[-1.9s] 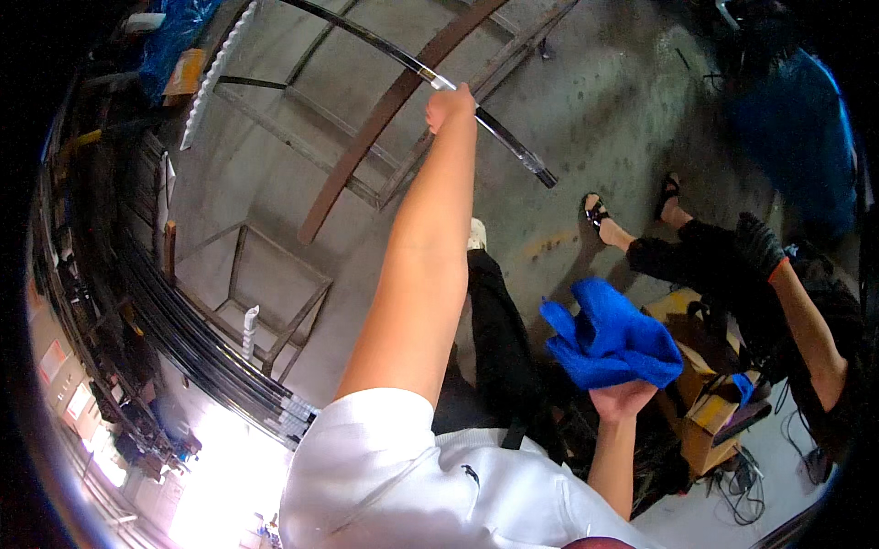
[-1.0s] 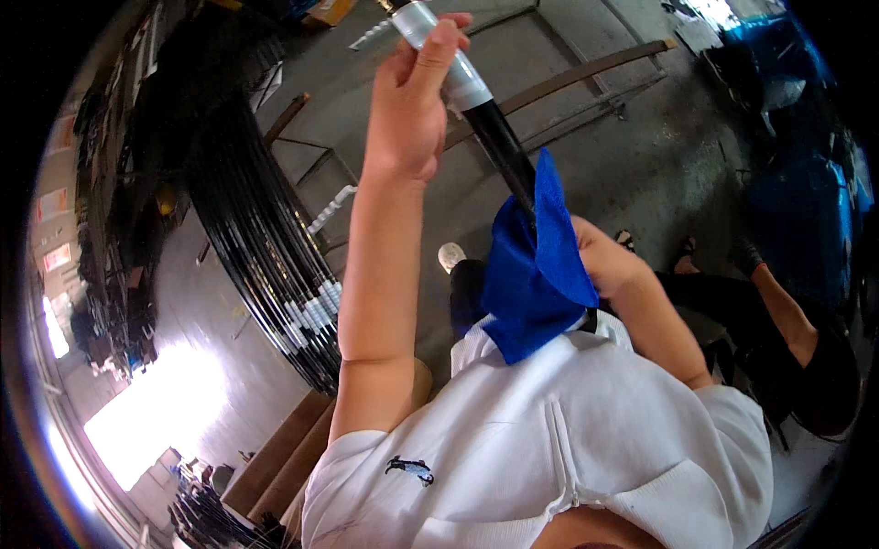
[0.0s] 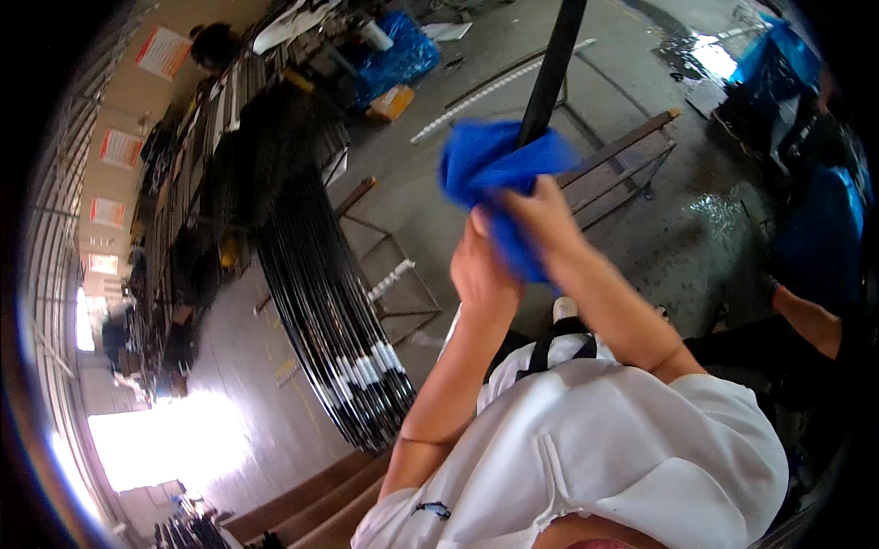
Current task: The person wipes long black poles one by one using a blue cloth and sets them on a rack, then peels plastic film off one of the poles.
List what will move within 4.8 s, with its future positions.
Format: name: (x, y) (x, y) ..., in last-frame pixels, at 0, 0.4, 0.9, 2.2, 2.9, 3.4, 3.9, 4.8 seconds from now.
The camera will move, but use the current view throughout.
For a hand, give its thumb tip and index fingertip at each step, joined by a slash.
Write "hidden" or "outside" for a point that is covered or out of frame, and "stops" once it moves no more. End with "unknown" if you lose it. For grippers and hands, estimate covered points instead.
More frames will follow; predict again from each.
blue cloth: (503, 176) (501, 209) (585, 37) (500, 217) (501, 189) (506, 207) (506, 167) (545, 18)
long black pole with silver band: (545, 96) (536, 91) (542, 144) (475, 108) (463, 147) (483, 125) (515, 99) (374, 269)
left hand: (507, 222)/(487, 221) (489, 304)/(467, 305) (429, 429)/(416, 441) (518, 261)/(493, 253) (510, 262)/(504, 268) (493, 240)/(491, 238) (486, 334)/(466, 340) (441, 454)/(434, 461)
right hand: (509, 175)/(501, 167) (513, 134)/(505, 158) outside (499, 152)/(512, 144) (521, 145)/(503, 154) (462, 210)/(463, 210) (487, 133)/(502, 145) (535, 24)/(533, 26)

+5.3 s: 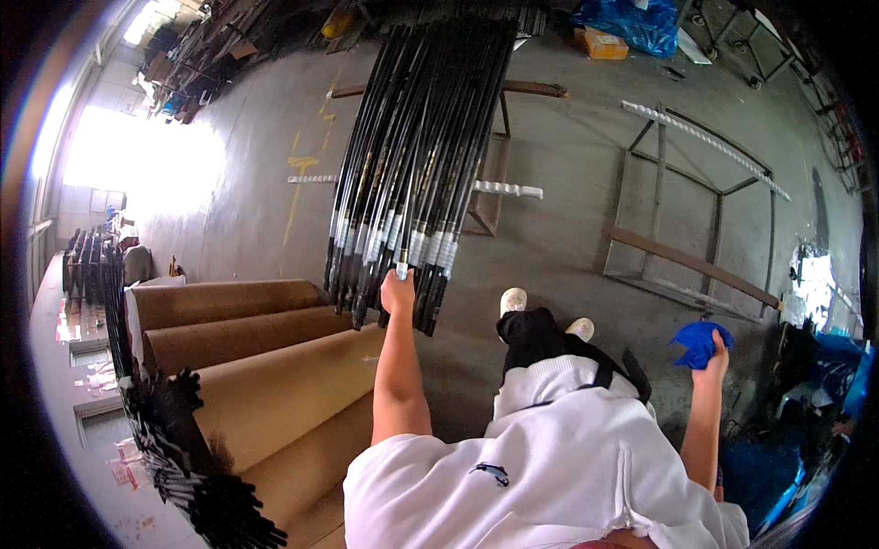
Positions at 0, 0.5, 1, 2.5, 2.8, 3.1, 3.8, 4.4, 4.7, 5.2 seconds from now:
blue cloth: (700, 344) (647, 324) (626, 307) (467, 303) (411, 287) (374, 237) (365, 242) (347, 239) (351, 239) (364, 241)
long black pole with silver band: (419, 158) (391, 148) (389, 165) (391, 205) (391, 205) (391, 205) (377, 217) (354, 212) (353, 214) (355, 220)
clear plastic film: hidden hidden hidden (357, 308) (357, 308) (357, 308) (346, 305) (373, 311) (329, 326) (389, 395)
left hand: (411, 272)/(399, 279) (383, 252)/(370, 248) (377, 246)/(365, 242) (462, 318)/(451, 303) (360, 320)/(354, 322) (357, 310)/(351, 319) (326, 313)/(329, 314) (338, 335)/(340, 338) (294, 354)/(297, 354) (398, 429)/(379, 433)
right hand: (714, 331)/(712, 325) (667, 314)/(669, 308) (636, 303)/(641, 297) (481, 294)/(462, 278) (402, 267)/(406, 272) (364, 267)/(359, 262) (361, 269)/(357, 269) (350, 265)/(340, 263) (352, 263)/(345, 262) (362, 268)/(350, 267)

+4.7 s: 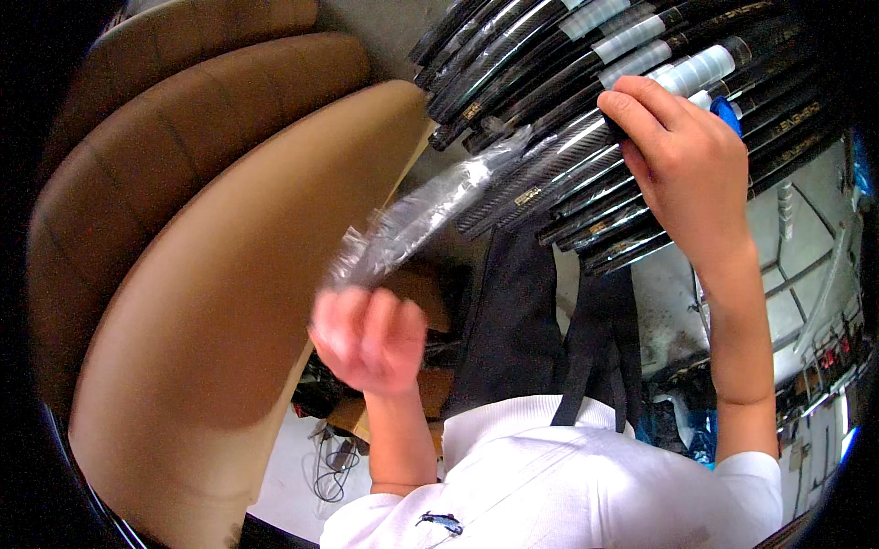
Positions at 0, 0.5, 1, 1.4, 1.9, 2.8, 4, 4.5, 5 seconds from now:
blue cloth: (725, 117) (703, 116) (684, 192) (691, 287) (638, 365) (642, 405) (653, 471) (709, 382) (696, 448)
long black pole with silver band: (742, 49) (714, 44) (719, 104) (719, 104) (719, 104) (719, 104) hidden hidden hidden
clear plastic film: (426, 209) (412, 242) hidden hidden hidden hidden hidden hidden hidden
left hand: (326, 331)/(341, 337) (420, 311)/(385, 305) (507, 246)/(506, 232) (533, 260)/(531, 245) (581, 301)/(583, 290) (645, 393)/(650, 379) (662, 481)/(689, 456) (710, 402)/(721, 363) (696, 456)/(709, 439)
right hand: (639, 128)/(623, 106) (613, 124)/(585, 90) (675, 155)/(672, 123) (703, 249)/(705, 236) (664, 328)/(650, 323) (670, 401)/(672, 388) (677, 469)/(685, 458) outside outside

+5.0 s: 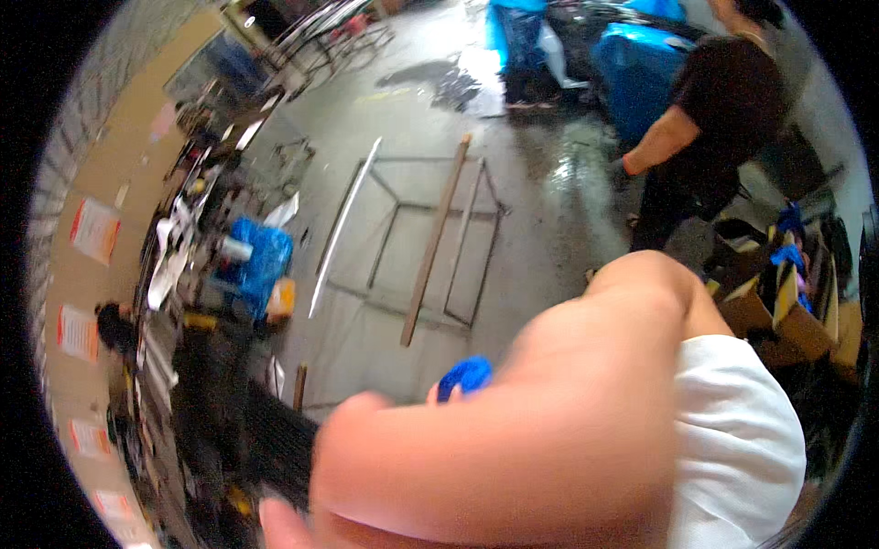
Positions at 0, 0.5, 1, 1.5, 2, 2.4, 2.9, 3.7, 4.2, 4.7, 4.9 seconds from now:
blue cloth: (464, 377) (498, 377) (440, 368) (467, 382) (469, 361) (498, 355) (493, 355) (479, 344) (511, 315) (512, 297) (495, 336)
left hand: (462, 383)/(449, 378) (483, 377)/(475, 372) (445, 382)/(428, 381) (465, 390)/(454, 381) (488, 381)/(475, 364) (488, 367)/(476, 349) (465, 353)/(467, 339) (450, 352)/(444, 347) (454, 349)/(459, 337) (480, 347)/(484, 336) (491, 347)/(497, 333)
right hand: outside (663, 515)/outside (478, 395)/(473, 391) (465, 391)/(473, 384) (477, 368)/(463, 350) (486, 348)/(485, 328) (495, 325)/(496, 308) (503, 291)/(501, 286) (523, 242)/(511, 250) (489, 353)/(459, 336) (511, 438)/(485, 439)

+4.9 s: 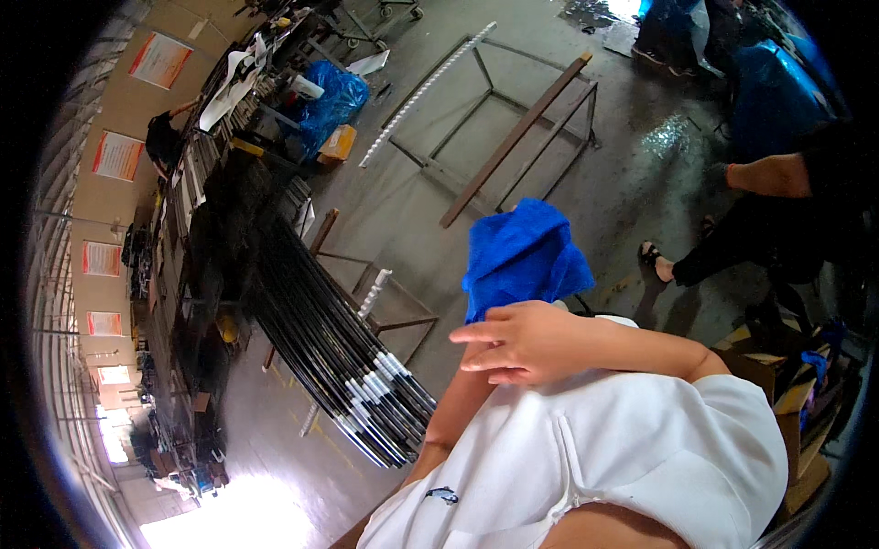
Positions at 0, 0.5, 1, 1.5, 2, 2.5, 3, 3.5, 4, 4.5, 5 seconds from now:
blue cloth: (523, 258) (519, 287) (509, 296) (522, 271) (538, 246) (558, 251) (560, 250) (558, 260) (551, 266) (543, 268) (532, 275)
left hand: (514, 268)/(526, 256) (509, 270)/(524, 259) (515, 256)/(532, 249) (528, 286)/(514, 260) (562, 289)/(555, 260) (571, 290)/(565, 264) (559, 294)/(561, 270) (564, 307)/(565, 277) (554, 311)/(559, 285) (549, 312)/(550, 282) (562, 322)/(550, 286)
right hand: (497, 374)/(469, 364) (522, 313)/(526, 309) (517, 291)/(517, 282) (530, 255)/(514, 248) (533, 234)/(521, 239) (545, 229)/(532, 237) (560, 220)/(534, 233) (565, 226)/(522, 244) (560, 230)/(519, 248) (549, 230)/(512, 247) (566, 244)/(520, 250)

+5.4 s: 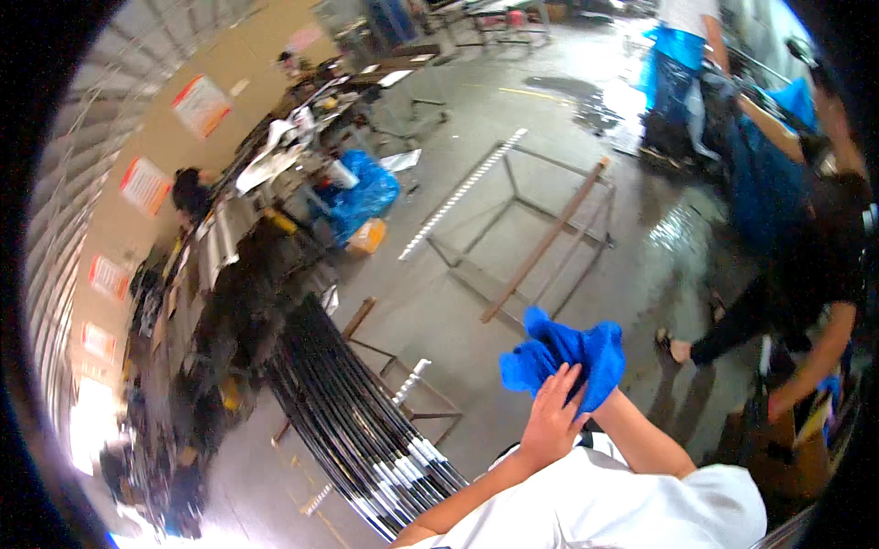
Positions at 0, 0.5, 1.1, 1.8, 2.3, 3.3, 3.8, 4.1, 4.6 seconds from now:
blue cloth: (563, 357) (549, 420) (589, 398) (639, 352) (701, 333) (493, 339) (488, 246) (491, 133) (474, 119)
long black pole with silver band: (766, 350) (766, 350) (766, 350) (766, 350) (569, 183) (485, 250) (486, 297) (488, 253) (484, 288)
left hand: (586, 414)/(583, 382) (576, 472)/(585, 450) (544, 403)/(559, 406) (591, 281)/(584, 296) (605, 242)/(606, 251) (519, 378)/(503, 362) (493, 513)/(476, 520) outside outside
right hand: (597, 327)/(547, 333) (597, 376)/(544, 376) (610, 365)/(574, 364) (658, 323)/(623, 328) (716, 307)/(680, 312) (476, 297)/(478, 314) (472, 205)/(471, 220) (479, 82)/(478, 99) (444, 59)/(448, 87)

